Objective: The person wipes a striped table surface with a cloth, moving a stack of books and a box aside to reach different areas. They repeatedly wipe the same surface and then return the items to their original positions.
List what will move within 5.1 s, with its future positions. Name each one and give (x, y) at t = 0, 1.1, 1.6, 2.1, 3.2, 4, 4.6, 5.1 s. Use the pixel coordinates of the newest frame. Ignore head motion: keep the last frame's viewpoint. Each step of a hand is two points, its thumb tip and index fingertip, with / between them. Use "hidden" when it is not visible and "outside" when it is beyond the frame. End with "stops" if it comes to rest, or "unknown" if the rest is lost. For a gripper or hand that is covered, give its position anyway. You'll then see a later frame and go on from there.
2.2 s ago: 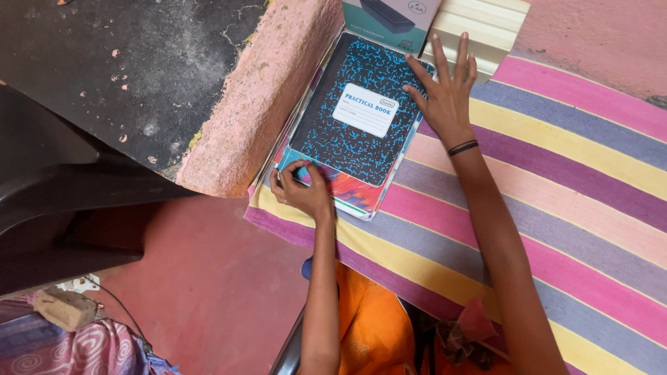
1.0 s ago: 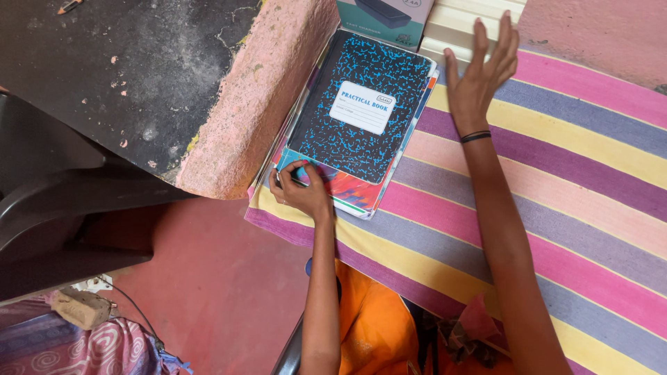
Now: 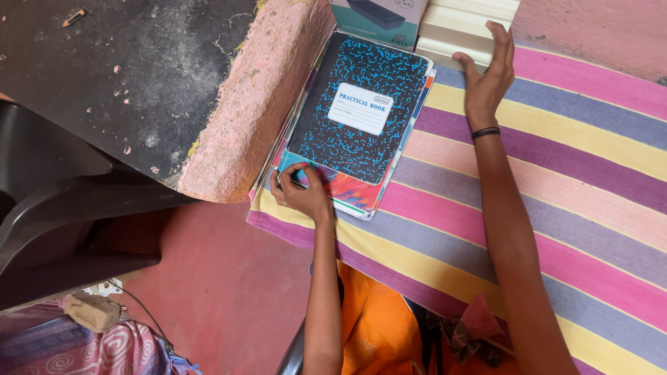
left hand: (305, 167)/(303, 168) (320, 178)/(282, 182) (305, 193)/(283, 188) stops

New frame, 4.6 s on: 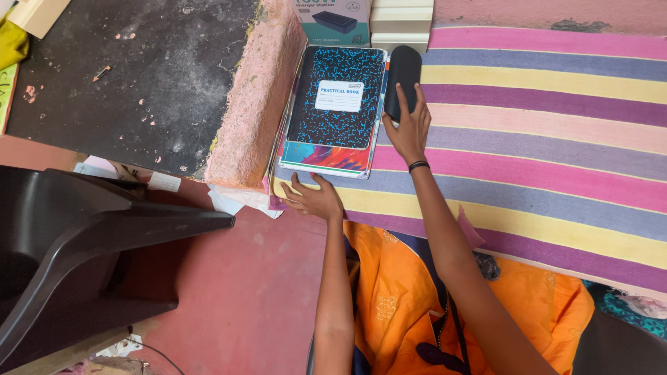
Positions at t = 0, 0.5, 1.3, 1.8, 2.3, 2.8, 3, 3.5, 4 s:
grey and pink checked cloth: (478, 253) (478, 253) (478, 253) (465, 268) (480, 275) (573, 213) (489, 190) (467, 163) (456, 134)
right hand: (382, 114)/(398, 83) (383, 107)/(414, 88) (406, 199)/(415, 187) (451, 286)/(458, 276) (487, 284)/(486, 278) (585, 268)/(586, 238) (482, 249)/(490, 224) (446, 190)/(460, 163) (438, 146)/(438, 137)

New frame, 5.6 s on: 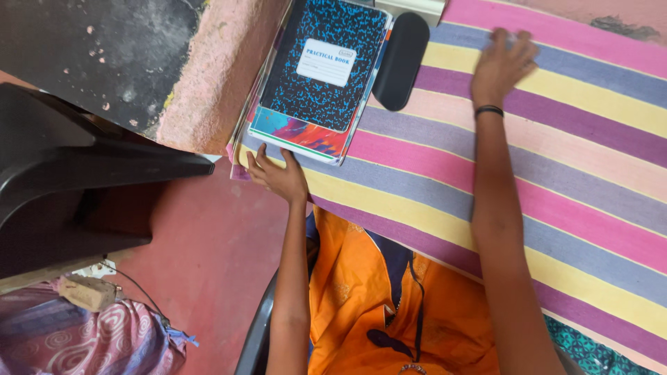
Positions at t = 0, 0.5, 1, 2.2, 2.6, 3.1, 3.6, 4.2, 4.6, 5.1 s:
grey and pink checked cloth: (498, 44) (542, 63) (596, 86) outside (352, 168) outside (379, 219) outside (593, 248) (447, 205)

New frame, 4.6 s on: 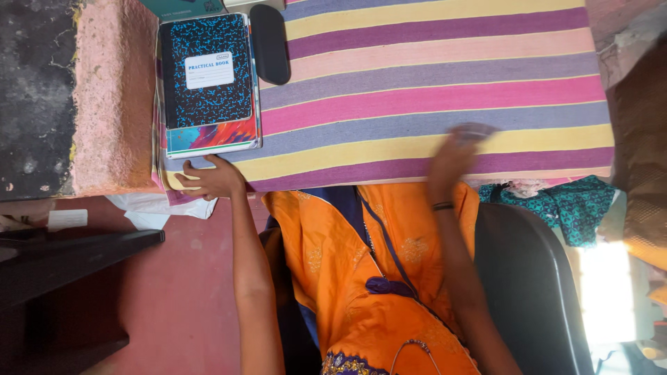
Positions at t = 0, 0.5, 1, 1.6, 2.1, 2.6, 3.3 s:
grey and pink checked cloth: (472, 134) (358, 142) (444, 109) (333, 112) (505, 77) (449, 28) outside
left hand: (206, 155)/(187, 163) (205, 156)/(184, 164) (202, 154)/(182, 162) (202, 155)/(181, 162) (201, 154)/(176, 162) (202, 151)/(180, 159) (198, 149)/(176, 153)
right hand: (448, 143)/(458, 130) (315, 174)/(321, 140) (441, 125)/(453, 102) (314, 131)/(313, 117) (496, 61)/(491, 55) (498, 54)/(502, 49) outside

